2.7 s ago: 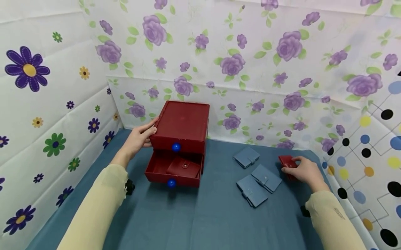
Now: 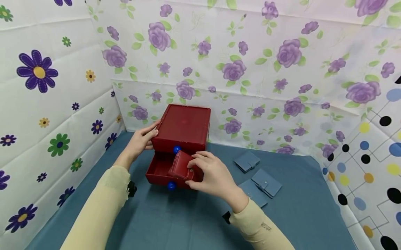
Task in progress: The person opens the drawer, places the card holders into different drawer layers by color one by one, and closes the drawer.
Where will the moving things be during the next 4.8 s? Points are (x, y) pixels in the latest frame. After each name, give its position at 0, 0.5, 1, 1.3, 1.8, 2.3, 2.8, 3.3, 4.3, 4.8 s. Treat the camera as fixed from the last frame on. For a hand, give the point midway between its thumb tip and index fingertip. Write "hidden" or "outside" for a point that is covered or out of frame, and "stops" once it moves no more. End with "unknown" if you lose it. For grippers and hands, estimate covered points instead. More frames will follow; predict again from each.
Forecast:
red card holder: (182, 167) (173, 166) (164, 166) (163, 167) (162, 167) (159, 166) (158, 164) (160, 169) (166, 169) (166, 169)
right hand: (186, 174) (176, 174) (167, 173) (164, 174) (164, 174) (161, 172) (160, 170) (161, 171) (180, 163) (199, 158)

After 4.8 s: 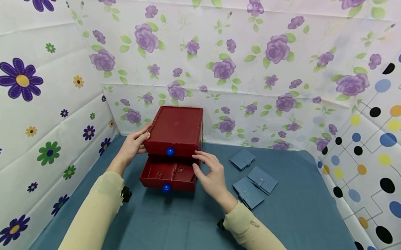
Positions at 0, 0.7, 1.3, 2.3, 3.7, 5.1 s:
red drawer with blue knob: (167, 183) (167, 183) (167, 183) (167, 183) (167, 183) (171, 170)
right hand: (191, 159) (197, 166) (197, 178) (179, 196) (164, 187) (167, 174)

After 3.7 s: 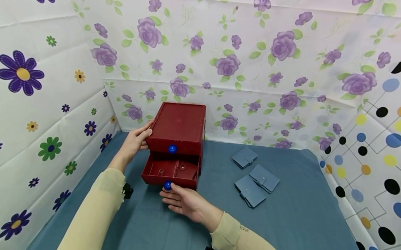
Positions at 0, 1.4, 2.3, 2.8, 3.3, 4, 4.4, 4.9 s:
red drawer with blue knob: (169, 181) (173, 168) (175, 158) stops
right hand: (166, 185) (169, 172) (173, 161) (173, 161) (175, 161) (178, 168) (179, 172) (176, 170)

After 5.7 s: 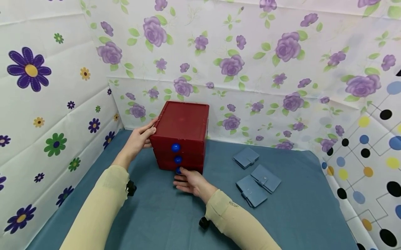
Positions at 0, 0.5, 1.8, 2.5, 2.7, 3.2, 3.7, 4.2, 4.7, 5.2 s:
red drawer with blue knob: (180, 167) (179, 171) (175, 184) (175, 192) stops
right hand: (179, 168) (178, 173) (174, 189) (172, 203) (173, 205) (201, 198) (235, 190) (247, 192) (243, 189) (242, 190)

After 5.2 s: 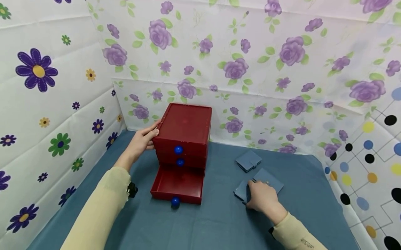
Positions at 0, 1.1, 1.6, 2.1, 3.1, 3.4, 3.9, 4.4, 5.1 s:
blue card holder: (247, 193) (247, 193) (246, 192) (244, 191) (231, 186) (226, 184) (217, 183) (210, 183) (196, 182)
right hand: (244, 193) (243, 192) (243, 192) (242, 190) (226, 185) (221, 183) (213, 182) (207, 181) (194, 181)

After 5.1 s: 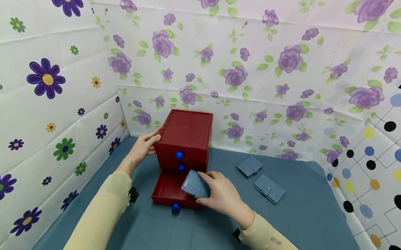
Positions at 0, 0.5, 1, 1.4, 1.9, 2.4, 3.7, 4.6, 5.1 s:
blue card holder: (196, 186) (183, 186) (176, 185) (170, 185) (168, 185) (169, 186) (170, 190) stops
right hand: (195, 185) (182, 185) (175, 185) (169, 185) (167, 184) (167, 185) (167, 186) (169, 186) (175, 186)

